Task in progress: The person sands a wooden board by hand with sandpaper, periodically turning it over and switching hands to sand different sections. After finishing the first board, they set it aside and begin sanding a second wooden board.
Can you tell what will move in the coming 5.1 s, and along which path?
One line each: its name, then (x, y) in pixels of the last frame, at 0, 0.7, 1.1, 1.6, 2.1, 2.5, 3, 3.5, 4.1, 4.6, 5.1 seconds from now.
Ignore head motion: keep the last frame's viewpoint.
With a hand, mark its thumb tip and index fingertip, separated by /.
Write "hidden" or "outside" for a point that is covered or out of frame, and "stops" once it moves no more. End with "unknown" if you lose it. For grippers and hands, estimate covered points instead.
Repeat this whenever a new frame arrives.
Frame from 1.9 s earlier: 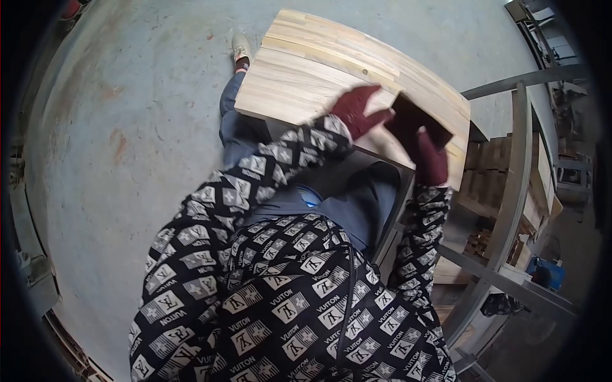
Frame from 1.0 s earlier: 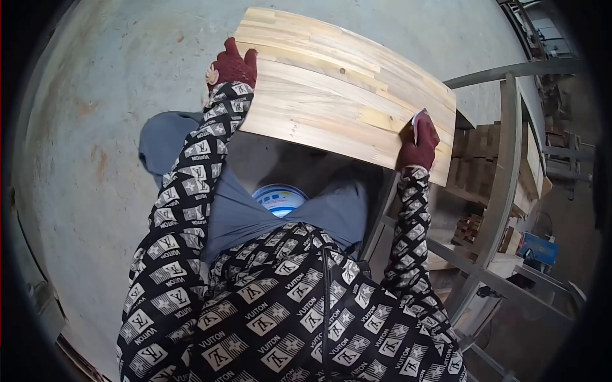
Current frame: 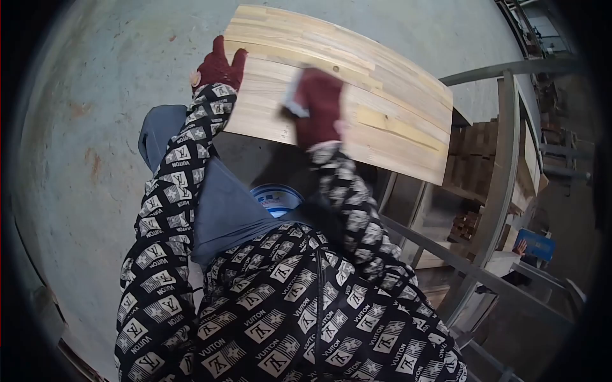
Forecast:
dark red sandpaper sheet: (314, 93) (323, 101) (401, 116) (299, 111) (343, 130) (404, 140) (269, 109) (414, 117) (438, 131) (328, 122) (338, 122)
left hand: (244, 51)/(219, 39) (241, 53)/(216, 43) (238, 51)/(217, 48) (236, 51)/(214, 49) (235, 50)/(212, 48) (227, 59)/(221, 47) (234, 50)/(212, 49) (233, 51)/(212, 50) (221, 64)/(221, 50) (232, 52)/(216, 52) (229, 52)/(215, 50)
right hand: (308, 110)/(315, 84) (310, 116)/(319, 91) (389, 120)/(397, 106) (296, 136)/(290, 106) (331, 150)/(337, 124) (393, 151)/(398, 132) (267, 133)/(258, 105) (400, 111)/(406, 102) (425, 123)/(429, 114) (323, 149)/(322, 121) (330, 143)/(334, 119)

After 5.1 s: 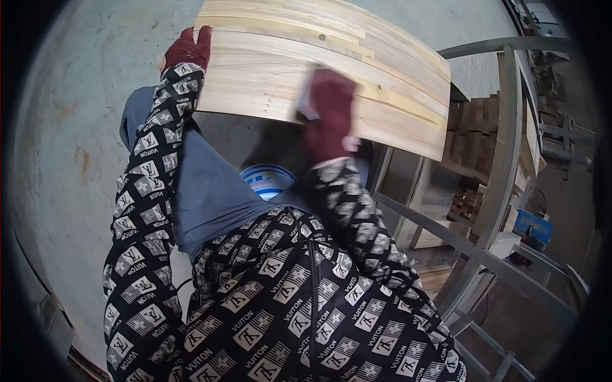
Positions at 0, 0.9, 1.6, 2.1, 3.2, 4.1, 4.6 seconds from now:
dark red sandpaper sheet: (327, 94) (296, 100) (308, 72) (399, 76) (349, 18) (408, 52) (299, 36)
right hand: (319, 117)/(323, 91) (298, 130)/(288, 96) (301, 101)/(297, 65) (386, 74)/(395, 63) (338, 31)/(343, 12) (394, 51)/(400, 41) (287, 57)/(286, 36)

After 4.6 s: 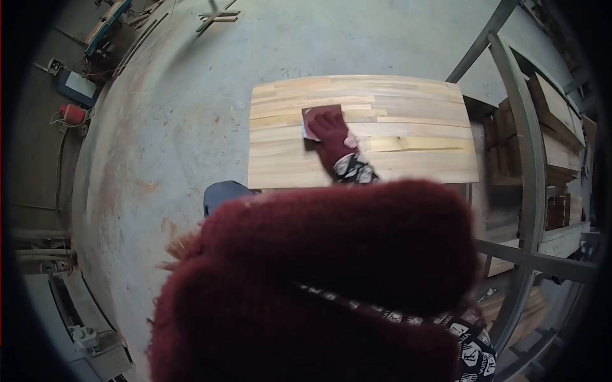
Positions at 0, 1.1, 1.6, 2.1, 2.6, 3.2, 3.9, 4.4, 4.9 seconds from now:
dark red sandpaper sheet: (322, 122) (417, 102) (334, 127) (375, 114) (422, 109) (346, 133) (316, 148) (387, 126) (412, 128)
left hand: (394, 357)/(422, 307) outside (451, 354)/(464, 338) (440, 358)/(454, 343) (434, 355)/(449, 339) (432, 360)/(448, 344) (433, 363)/(451, 348) (429, 365)/(448, 350) (428, 357)/(446, 342)
right hand: (320, 140)/(312, 125) (400, 115)/(400, 99) (337, 146)/(330, 127) (360, 130)/(363, 115) (410, 116)/(410, 103) (348, 150)/(339, 133) (321, 167)/(311, 147) (371, 146)/(372, 133) (409, 144)/(405, 126)

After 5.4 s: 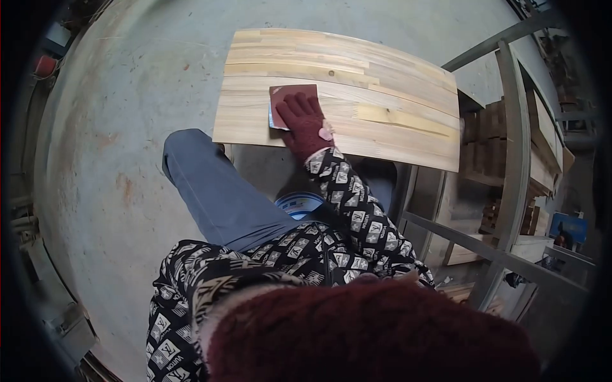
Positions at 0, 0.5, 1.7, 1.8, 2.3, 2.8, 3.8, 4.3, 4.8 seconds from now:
dark red sandpaper sheet: (293, 106) (394, 102) (321, 104) (379, 97) (281, 111) (437, 106) (334, 41) (440, 79) (374, 47)
left hand: (433, 354)/(450, 337) (422, 362)/(442, 344) (428, 362)/(449, 344) (427, 362)/(449, 344) (469, 257)/(488, 222) (238, 71)/(219, 72) (244, 71)/(224, 64) stops
right hand: (294, 129)/(286, 104) (376, 111)/(378, 100) (321, 125)/(313, 103) (370, 114)/(369, 93) (285, 130)/(280, 110) (420, 97)/(426, 89) (322, 50)/(326, 37) (428, 71)/(429, 64) (367, 56)/(367, 43)

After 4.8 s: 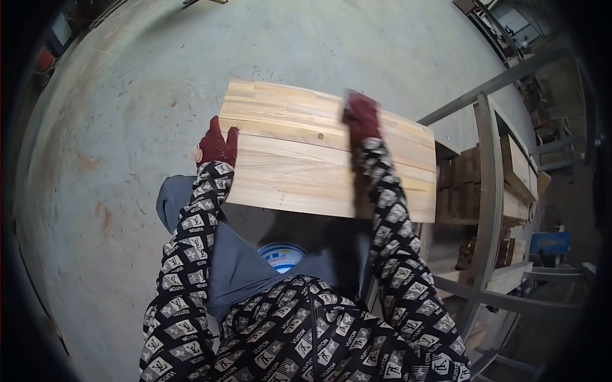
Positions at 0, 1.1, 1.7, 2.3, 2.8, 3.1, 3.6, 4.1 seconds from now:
dark red sandpaper sheet: (361, 108) (407, 164) (424, 187) (351, 201) (315, 185) (383, 170) (296, 179) (421, 197)
right hand: (353, 117)/(354, 104) (392, 162)/(400, 150) (412, 186)/(417, 174) (351, 222)/(343, 200) (315, 204)/(312, 183) (375, 185)/(377, 168) (298, 200)/(293, 179) (406, 196)/(413, 183)

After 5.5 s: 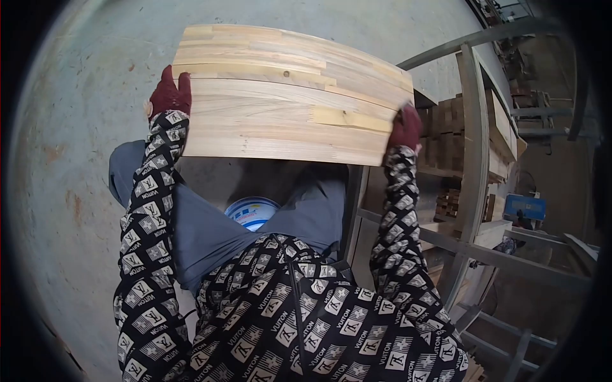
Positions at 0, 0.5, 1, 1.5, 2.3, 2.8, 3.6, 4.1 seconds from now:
dark red sandpaper sheet: (407, 119) (280, 139) (342, 122) (405, 125) (408, 106) (326, 59) (262, 93) (283, 123)
left hand: (185, 73)/(169, 68) (184, 75)/(168, 69) (183, 74)/(168, 68) (182, 73)/(171, 68) (183, 74)/(170, 69) (183, 73)/(173, 69) (206, 81)/(184, 53) (293, 140)/(293, 121)
right hand: (396, 114)/(400, 102) (286, 164)/(278, 137) (327, 136)/(335, 116) (392, 126)/(400, 112) (398, 103)/(402, 92) (320, 74)/(320, 56) (245, 117)/(246, 97) (320, 105)/(322, 85)

